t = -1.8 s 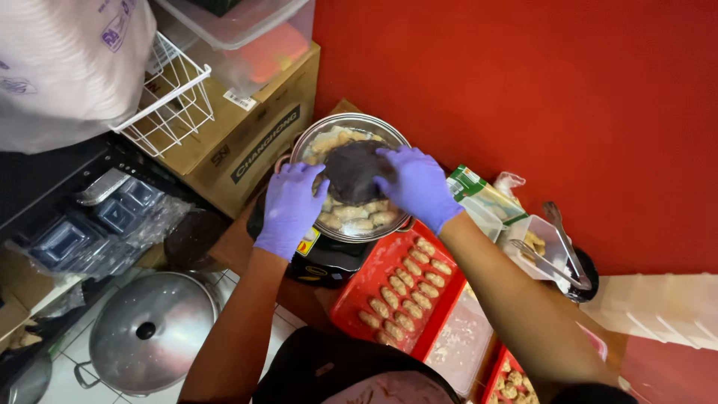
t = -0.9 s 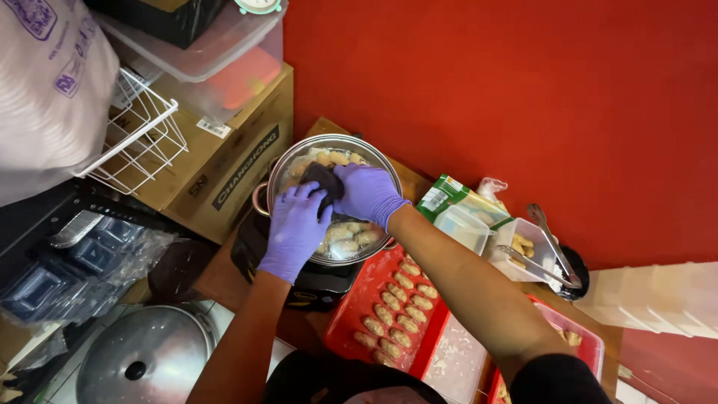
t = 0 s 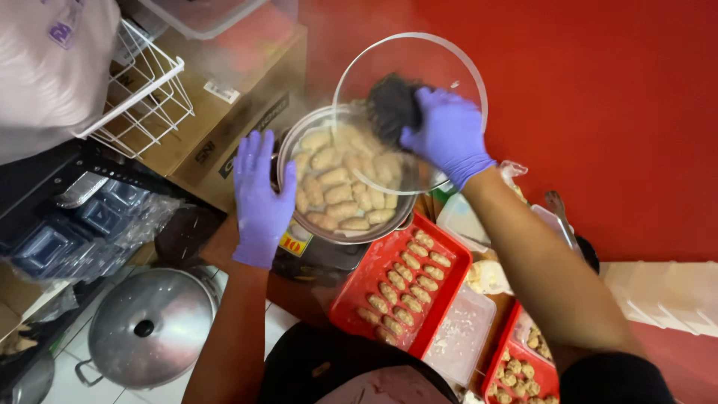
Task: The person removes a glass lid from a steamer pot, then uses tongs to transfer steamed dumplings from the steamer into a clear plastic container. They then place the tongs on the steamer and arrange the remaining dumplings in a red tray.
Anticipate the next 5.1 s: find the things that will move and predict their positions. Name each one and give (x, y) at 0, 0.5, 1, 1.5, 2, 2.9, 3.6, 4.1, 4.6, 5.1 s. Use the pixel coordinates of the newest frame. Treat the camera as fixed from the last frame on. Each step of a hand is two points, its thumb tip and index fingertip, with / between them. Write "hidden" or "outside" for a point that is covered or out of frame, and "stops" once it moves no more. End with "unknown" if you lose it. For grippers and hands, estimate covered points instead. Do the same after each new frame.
glass pot lid: (409, 112) (501, 93) (480, 119) (468, 123) (582, 171) (572, 183) (574, 183) (562, 192) (570, 185) (574, 186)
dark cloth: (397, 110) (487, 101) (462, 122) (450, 127) (556, 176) (552, 186) (554, 185) (545, 192) (552, 188) (559, 189)
left hand: (291, 164)/(270, 131) (236, 195)/(216, 174) (239, 193)/(220, 170) (226, 197)/(207, 175) (257, 180)/(244, 157) (283, 191)/(265, 167) (432, 210)/(436, 183) (480, 229)/(491, 194) (501, 237)/(508, 209) (534, 212)/(513, 161)
right hand: (402, 132)/(422, 108) (480, 122)/(505, 111) (461, 135)/(468, 131) (451, 140)/(457, 136) (543, 193)/(566, 192) (528, 197)/(563, 197) (536, 206)/(561, 200) (530, 211)/(554, 205) (535, 207)/(563, 198) (548, 209)/(576, 202)

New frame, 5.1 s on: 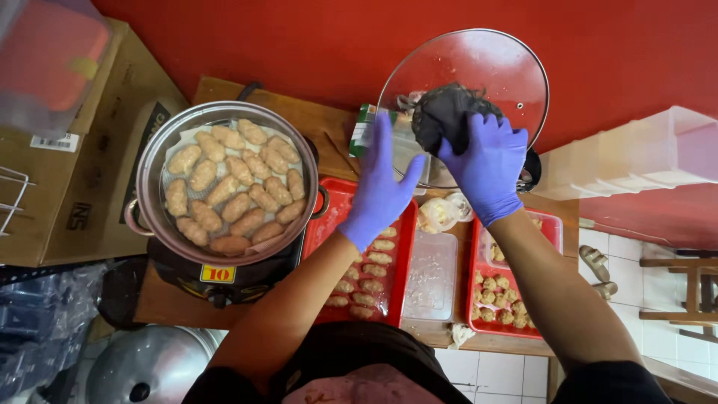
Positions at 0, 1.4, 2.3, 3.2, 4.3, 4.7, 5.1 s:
glass pot lid: (462, 109) (474, 90) (325, 76) (310, 78) stops
dark cloth: (451, 117) (459, 102) (320, 94) (312, 97) (301, 125) stops
left hand: (425, 158)/(384, 110) (382, 96)/(384, 110) (245, 191)/(278, 179) (274, 198)/(307, 196) (311, 192)/(328, 177) (330, 174)/(318, 148) (372, 219)/(379, 213)
right hand: (448, 142)/(471, 125) (455, 127)/(475, 109) (317, 100)/(312, 97) (305, 98)/(298, 97) (323, 110)/(295, 94) (358, 148)/(351, 123) (400, 201)/(406, 191)

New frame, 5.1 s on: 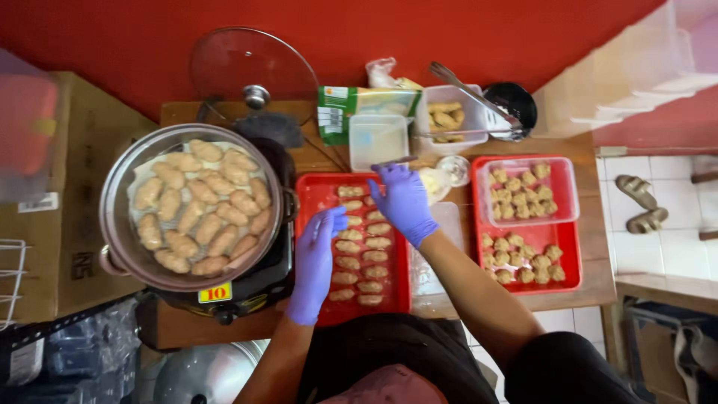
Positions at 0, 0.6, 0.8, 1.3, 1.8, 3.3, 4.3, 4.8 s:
metal tongs: (477, 109) (454, 105) (447, 93) (513, 109) (529, 138) (177, 209) (177, 213) (179, 323)
clear plastic container of cooked dumplings: (452, 118) (452, 118) (439, 120) (473, 121) (489, 142) outside (107, 385) (123, 376)
steamed dumpling: (191, 217) (191, 217) (191, 217) (191, 217) (191, 217) (178, 221) (172, 217) (178, 331)
left hand: (332, 212)/(341, 204) (441, 144)/(435, 154) (423, 140)/(421, 147) (442, 137)/(436, 135) (432, 151)/(430, 162) (154, 399)/outside (153, 380)/(153, 397) (160, 376)/(158, 390)
right hand: (370, 183)/(374, 171) (471, 135)/(481, 83) (467, 122)/(475, 98) (525, 139)/(535, 124) (539, 177)/(553, 162) (207, 196)/(179, 186) (206, 234)/(204, 216) (207, 318)/(182, 304)

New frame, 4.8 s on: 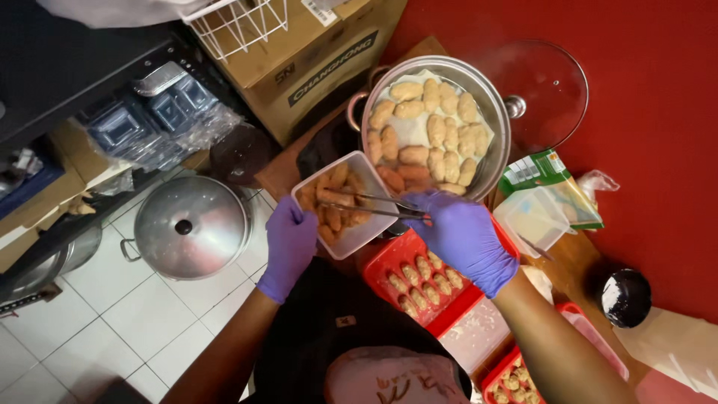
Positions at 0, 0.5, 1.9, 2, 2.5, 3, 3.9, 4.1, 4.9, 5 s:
metal tongs: (376, 204) (387, 220) (450, 168) (455, 168) (444, 147) (452, 141) (448, 136) (446, 162) (426, 145) (431, 141)
steamed dumpling: (414, 155) (414, 155) (414, 155) (414, 155) (413, 144) (419, 132) hidden hidden hidden hidden
left hand: (305, 215)/(297, 223) (303, 209)/(294, 215) (303, 203)/(292, 209) (299, 202)/(295, 207) (300, 205)/(293, 210) (304, 206)/(295, 214) stops
right hand: (408, 225)/(404, 199) (410, 246)/(417, 221) (465, 210)/(483, 187) (477, 192)/(490, 169) (470, 164)/(476, 146) (470, 174)/(474, 159) (458, 173)/(474, 158) (454, 179)/(462, 184) (441, 155)/(445, 155) (449, 150)/(453, 156)

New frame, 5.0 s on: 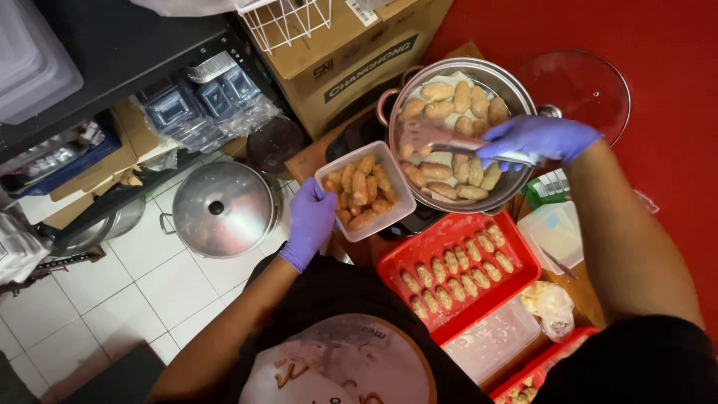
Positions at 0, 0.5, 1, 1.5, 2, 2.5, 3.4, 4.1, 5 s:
metal tongs: (460, 144) (409, 185) (473, 145) (452, 141) (423, 184) (476, 152) (471, 143) (426, 203) (448, 142)
steamed dumpling: (422, 139) (373, 191) hidden hidden hidden hidden hidden hidden hidden
steamed dumpling: (407, 144) (359, 193) hidden hidden hidden hidden hidden hidden hidden
steamed dumpling: (412, 110) (412, 110) (412, 110) (413, 115) (373, 181) (376, 171) hidden hidden hidden
steamed dumpling: (438, 91) (438, 91) (438, 91) (438, 91) (438, 91) (438, 91) (449, 97) (390, 193) hidden
steamed dumpling: (439, 109) (439, 109) (439, 109) (439, 109) (439, 109) (439, 109) (450, 113) (389, 205) hidden
right hand: (476, 153)/(481, 161) (437, 198)/(435, 201) (485, 158)/(484, 173) (452, 150)/(458, 154) (449, 205)/(452, 196) (481, 163)/(475, 178) (469, 154)/(465, 161) (449, 223)/(454, 225) (453, 155)/(466, 152)

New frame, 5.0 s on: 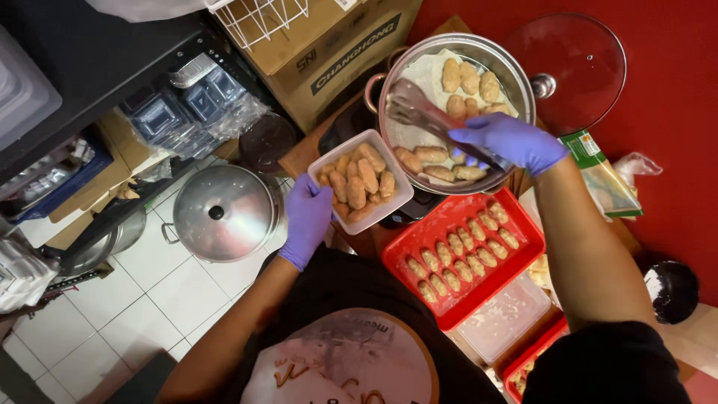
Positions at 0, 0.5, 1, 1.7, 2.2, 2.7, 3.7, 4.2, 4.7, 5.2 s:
metal tongs: (438, 121) (436, 120) (448, 123) (411, 153) (438, 113) (461, 106) (462, 85) (462, 121) (403, 172) (481, 156)
steamed dumpling: (451, 75) (451, 75) (451, 75) (451, 75) (451, 75) (451, 72) (451, 66) (424, 102) (368, 168) (373, 157)
right hand: (444, 135)/(458, 130) (441, 132)/(447, 139) (463, 147)/(466, 153) (444, 194)/(442, 169) (435, 132)/(446, 137) (462, 123)/(462, 129) (476, 118)/(490, 106) (475, 157)/(481, 150) (437, 199)/(437, 171) (508, 194)/(518, 169)

